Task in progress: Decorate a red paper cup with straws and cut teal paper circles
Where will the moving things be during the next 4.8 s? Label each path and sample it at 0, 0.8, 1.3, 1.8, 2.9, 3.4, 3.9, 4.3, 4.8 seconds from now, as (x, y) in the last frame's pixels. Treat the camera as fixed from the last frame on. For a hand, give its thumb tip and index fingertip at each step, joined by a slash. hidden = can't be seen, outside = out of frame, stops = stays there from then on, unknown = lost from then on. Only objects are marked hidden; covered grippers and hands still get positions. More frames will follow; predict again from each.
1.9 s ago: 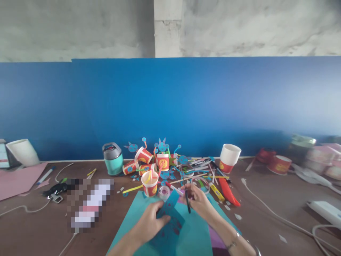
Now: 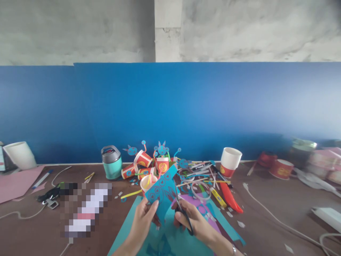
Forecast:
black-handled scissors: (181, 208) (181, 209) (181, 209) (181, 209) (182, 211) (183, 212) (183, 213) (183, 214) (181, 217)
left hand: (161, 200)/(162, 198) (161, 200)/(162, 196) (161, 199)/(161, 196) (160, 201)/(160, 200) (157, 197)/(157, 206) (157, 198)/(160, 201) (156, 197)/(160, 199) (156, 196)/(158, 200) (155, 194)/(155, 199)
right hand: (176, 213)/(173, 211) (175, 212)/(175, 212) (174, 212)/(175, 213) (174, 214)/(175, 213) (174, 217)/(176, 216) (175, 219)/(176, 219) (179, 223)/(179, 222) (177, 222)/(177, 220) (175, 227)/(175, 224)

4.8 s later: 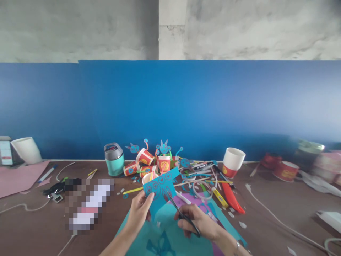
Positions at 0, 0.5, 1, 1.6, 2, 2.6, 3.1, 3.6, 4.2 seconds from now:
left hand: (156, 192)/(157, 196) (157, 193)/(157, 198) (157, 193)/(157, 198) (158, 194)/(156, 201) (159, 195)/(157, 202) (160, 195)/(158, 202) (161, 196)/(158, 203) (162, 197)/(159, 205) (163, 199)/(162, 208)
right hand: (176, 225)/(176, 222) (175, 226)/(176, 224) (175, 225)/(177, 223) (175, 223)/(176, 223) (174, 222)/(176, 221) (174, 221)/(175, 220) (173, 220)/(175, 219) stops

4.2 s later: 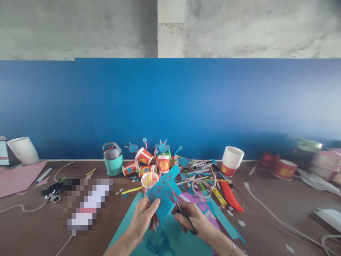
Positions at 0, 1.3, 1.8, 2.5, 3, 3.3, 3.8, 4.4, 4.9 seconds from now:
right hand: (171, 217)/(173, 217) (170, 211)/(175, 219) (172, 210)/(176, 218) (173, 218)/(171, 219) (172, 218)/(171, 219) stops

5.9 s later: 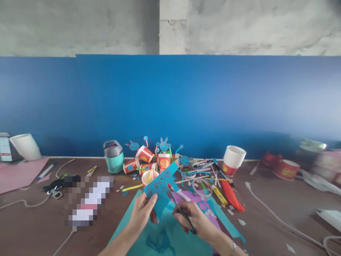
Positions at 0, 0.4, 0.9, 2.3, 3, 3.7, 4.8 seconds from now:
black-handled scissors: (180, 209) (180, 210) (181, 211) (183, 213) (183, 214) (182, 214) (179, 218)
teal paper piece with red drawn circles: (163, 187) (163, 188) (164, 190) (164, 195) (164, 197) hidden (164, 191)
right hand: (171, 215)/(175, 218) (172, 218)/(175, 219) (174, 219)/(175, 219) (180, 223)/(181, 224) (181, 224)/(181, 225) (178, 226)/(178, 224) (173, 232)/(176, 230)

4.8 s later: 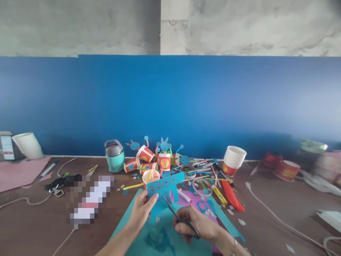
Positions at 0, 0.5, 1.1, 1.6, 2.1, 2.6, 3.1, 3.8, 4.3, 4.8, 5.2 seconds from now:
left hand: (160, 193)/(159, 198) (160, 193)/(159, 196) (161, 194)/(160, 200) (162, 194)/(161, 201) (162, 195)/(161, 202) (163, 196)/(162, 203) (164, 196)/(163, 205) (166, 199)/(164, 210) (167, 201)/(165, 214) (169, 202)/(167, 218) (164, 198)/(162, 205)
right hand: (174, 231)/(176, 229) (174, 228)/(177, 228) (172, 225)/(174, 225) (172, 225)/(173, 226) (171, 224)/(173, 225) (172, 224)/(173, 225) (169, 222)/(172, 224) (168, 219)/(172, 223) (166, 221)/(167, 225) (169, 219)/(165, 218) (169, 226)/(171, 225)

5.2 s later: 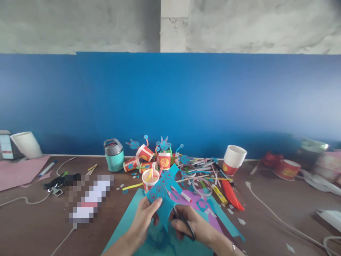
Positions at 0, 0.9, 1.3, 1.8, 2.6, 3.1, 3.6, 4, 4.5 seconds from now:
black-handled scissors: (178, 214) (185, 204) (186, 200) (185, 199) (186, 199) (186, 198) (192, 193) (185, 202) (180, 215)
teal paper piece with red drawn circles: (164, 192) (159, 187) (166, 194) (166, 193) (168, 195) (164, 194) (168, 194) (160, 190) (158, 188)
left hand: (163, 198)/(162, 205) (156, 190)/(157, 189) (165, 197)/(165, 194) (164, 196)/(164, 194) (167, 200)/(169, 199) (163, 195)/(163, 192) (151, 195)/(164, 193) (164, 193)/(165, 205) (158, 192)/(158, 198)
right hand: (169, 225)/(171, 224) (180, 213)/(178, 211) (178, 204)/(182, 208) (176, 202)/(183, 210) (177, 199)/(183, 208) (177, 200)/(183, 207) (184, 192)/(188, 202) (176, 205)/(180, 207) (175, 223)/(175, 221)

